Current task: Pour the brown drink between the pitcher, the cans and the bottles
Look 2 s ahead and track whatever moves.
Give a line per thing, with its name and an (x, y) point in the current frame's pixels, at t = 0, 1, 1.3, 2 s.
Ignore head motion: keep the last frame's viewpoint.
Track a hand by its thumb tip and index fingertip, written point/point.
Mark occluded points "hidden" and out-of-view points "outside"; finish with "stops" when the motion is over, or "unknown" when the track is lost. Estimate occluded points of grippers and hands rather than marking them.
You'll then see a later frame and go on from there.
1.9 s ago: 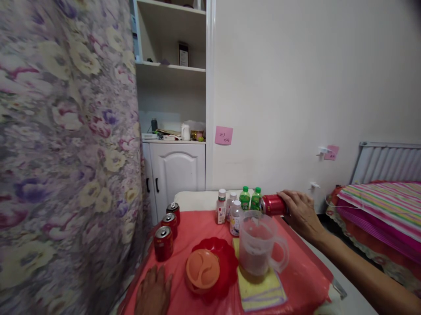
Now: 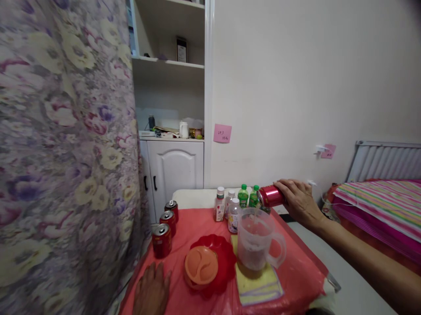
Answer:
red soda can: (271, 196) (269, 198) (267, 200) (260, 206)
right hand: (280, 195)/(274, 184) (281, 194)/(269, 185) (281, 196)/(265, 188) (269, 202)/(255, 195)

